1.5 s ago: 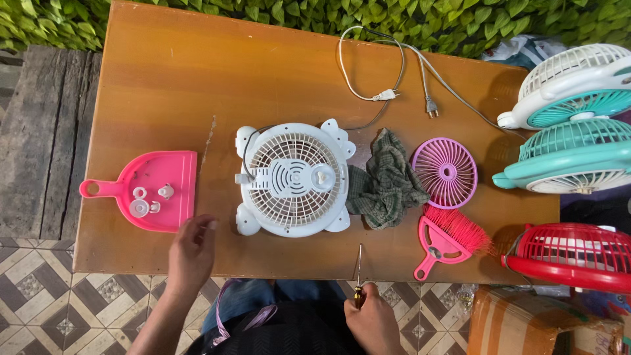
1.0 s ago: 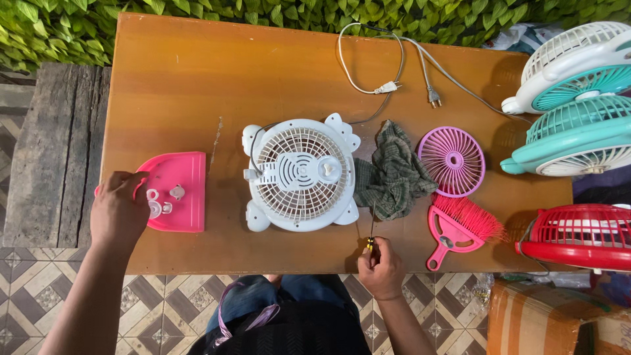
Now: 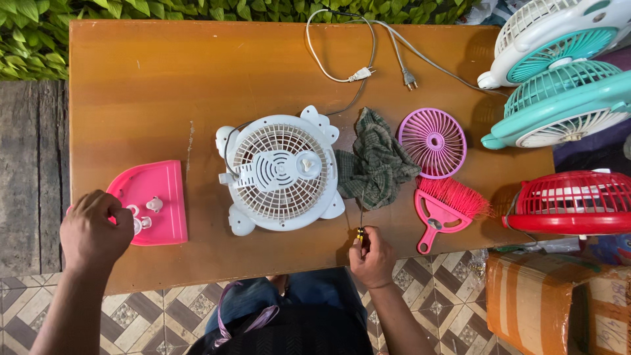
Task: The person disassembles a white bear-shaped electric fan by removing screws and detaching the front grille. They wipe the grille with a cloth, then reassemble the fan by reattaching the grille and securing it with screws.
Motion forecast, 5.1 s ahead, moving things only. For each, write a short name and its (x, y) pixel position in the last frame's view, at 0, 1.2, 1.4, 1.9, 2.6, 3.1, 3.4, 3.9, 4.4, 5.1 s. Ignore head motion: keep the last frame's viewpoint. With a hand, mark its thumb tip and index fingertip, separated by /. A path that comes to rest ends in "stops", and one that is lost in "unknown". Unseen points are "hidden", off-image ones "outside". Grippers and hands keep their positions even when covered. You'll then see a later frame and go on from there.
yellow and black screwdriver: (360, 233) (323, 239) (336, 230) (350, 206) (351, 201) (350, 199) (348, 200) (347, 210) (332, 205) (390, 214)
left hand: (117, 206)/(118, 214) (305, 235)/(307, 234) (310, 239)/(312, 236) (267, 231)/(275, 234) (272, 225)/(277, 229) stops
right hand: (357, 240)/(361, 231) (315, 243)/(317, 233) (323, 229)/(325, 228) (337, 205)/(336, 204) (333, 202)/(336, 201) (334, 206)/(338, 204) (329, 202)/(336, 204) (334, 208)/(337, 202) (327, 205)/(335, 200) (380, 215)/(383, 210)

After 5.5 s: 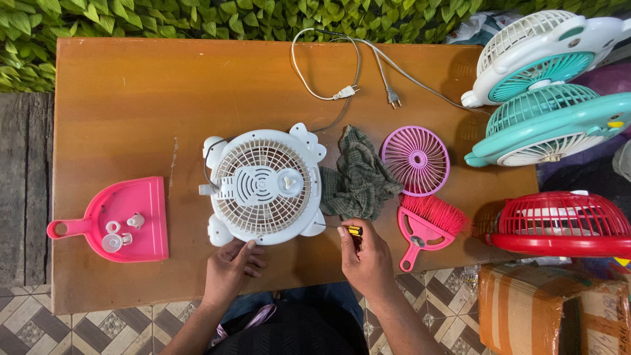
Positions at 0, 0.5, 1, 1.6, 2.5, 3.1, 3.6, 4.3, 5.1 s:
white bear-shaped fan: (264, 186) (265, 186) (264, 186) (265, 186) (265, 188) (265, 186) (265, 186) (264, 186) (256, 169)
yellow and black screwdriver: (349, 230) (347, 227) (346, 227) (334, 229) hidden hidden hidden hidden (370, 235)
left hand: (253, 243)/(257, 244) (252, 243)/(255, 243) (253, 243)/(256, 244) (253, 243)/(256, 245) (252, 246)/(256, 247) (252, 243)/(255, 245) (252, 243)/(256, 245) (252, 243)/(256, 245) (237, 215)/(229, 209)
right hand: (340, 230)/(345, 226) (337, 228)/(342, 223) (336, 229)/(341, 224) (324, 225)/(337, 226) (317, 234)/(321, 220) (317, 225)/(323, 217) (320, 223)/(319, 205) (315, 223)/(321, 211) (364, 230)/(364, 232)

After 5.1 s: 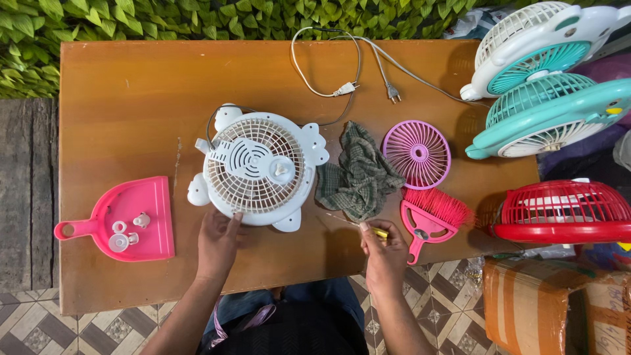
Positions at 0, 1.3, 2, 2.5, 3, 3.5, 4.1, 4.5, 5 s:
yellow and black screwdriver: (373, 230) (318, 212) (319, 225) (314, 220) (309, 222) (305, 221) (322, 228) stops
left hand: (241, 214)/(232, 208) (216, 221)/(214, 208) (217, 213)/(216, 197) (214, 203)/(212, 184) (163, 247)/(158, 233) (127, 248)/(122, 241) (100, 217)/(95, 216) (101, 218)/(94, 225) (107, 226)/(100, 230)
right hand: (367, 224)/(367, 227) (304, 223)/(310, 219) (303, 231)/(311, 227) (297, 227)/(303, 222) (288, 230)/(293, 223) (285, 228)/(290, 220) (310, 226)/(312, 224) stops

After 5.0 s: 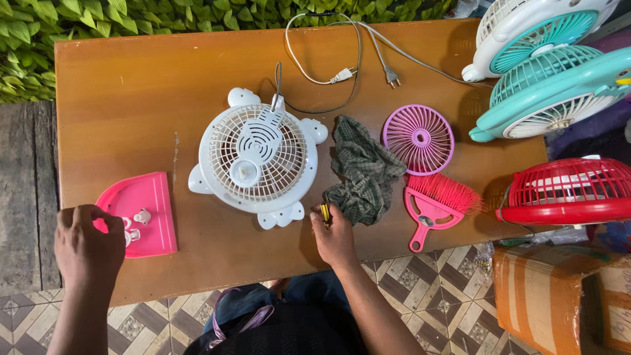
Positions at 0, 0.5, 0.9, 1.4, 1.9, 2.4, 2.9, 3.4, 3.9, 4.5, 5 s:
yellow and black screwdriver: (325, 215) (266, 241) (250, 223) (255, 215) (259, 208) (269, 209) (269, 214) (268, 209) (270, 208) (266, 206) (251, 206)
left hand: (110, 220)/(104, 224) (248, 232)/(252, 236) (223, 214)/(231, 223) (224, 211)/(234, 214) (235, 222)/(235, 212) (231, 211)/(230, 206) (233, 211)/(232, 204) stops
right hand: (313, 215)/(315, 213) (259, 245)/(261, 234) (256, 226)/(251, 215) (236, 217)/(238, 215) (242, 216)/(248, 223) (252, 209)/(259, 211) (254, 210)/(260, 204) (249, 206)/(258, 202) (252, 204)/(260, 199) (249, 203)/(257, 200) (236, 207)/(248, 202)

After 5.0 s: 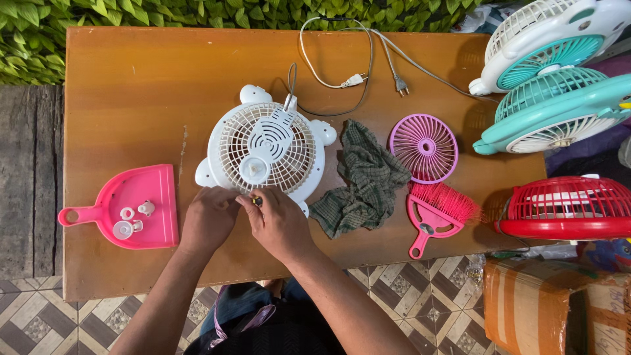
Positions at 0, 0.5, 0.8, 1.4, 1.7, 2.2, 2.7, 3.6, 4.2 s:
yellow and black screwdriver: (257, 201) (264, 202) (264, 204) (265, 201) (270, 203) (269, 204) hidden hidden hidden
left hand: (239, 202)/(239, 195) (233, 207)/(238, 196) (232, 210)/(240, 195) (234, 208)/(240, 197) (235, 206)/(242, 197) (236, 207)/(242, 195) (230, 206)/(223, 194) (231, 212)/(228, 214) (234, 212)/(230, 198)
right hand: (242, 201)/(254, 197) (248, 199)/(258, 197) (247, 201)/(258, 198) (249, 200)/(258, 197) (253, 202)/(262, 198) (250, 201)/(261, 198) (237, 195)/(249, 190) (229, 203)/(236, 202) (231, 208)/(235, 188)

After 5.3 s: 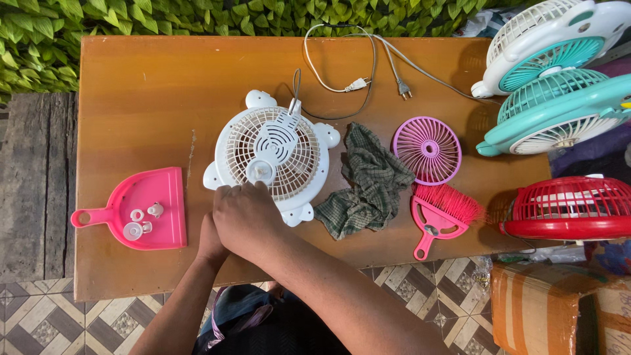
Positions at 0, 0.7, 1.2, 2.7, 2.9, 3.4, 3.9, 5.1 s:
white bear-shaped fan: (271, 161) (270, 159) (268, 158) (248, 155) stops
yellow and black screwdriver: hidden hidden hidden (344, 229) (345, 228) (345, 228) (346, 227) (306, 233)
left hand: (244, 223)/(240, 220) (242, 214)/(239, 214) (241, 198)/(247, 211) (130, 217)/(115, 209) (125, 211)/(111, 206) (125, 218)/(113, 213) (110, 206)/(110, 207) (281, 243)/(278, 215)
right hand: (229, 214)/(235, 205) (237, 205)/(244, 206) (274, 194)/(275, 186) (340, 222)/(338, 228) (342, 221)/(339, 228) (342, 221)/(339, 227) (344, 219)/(341, 228) (289, 232)/(290, 234)

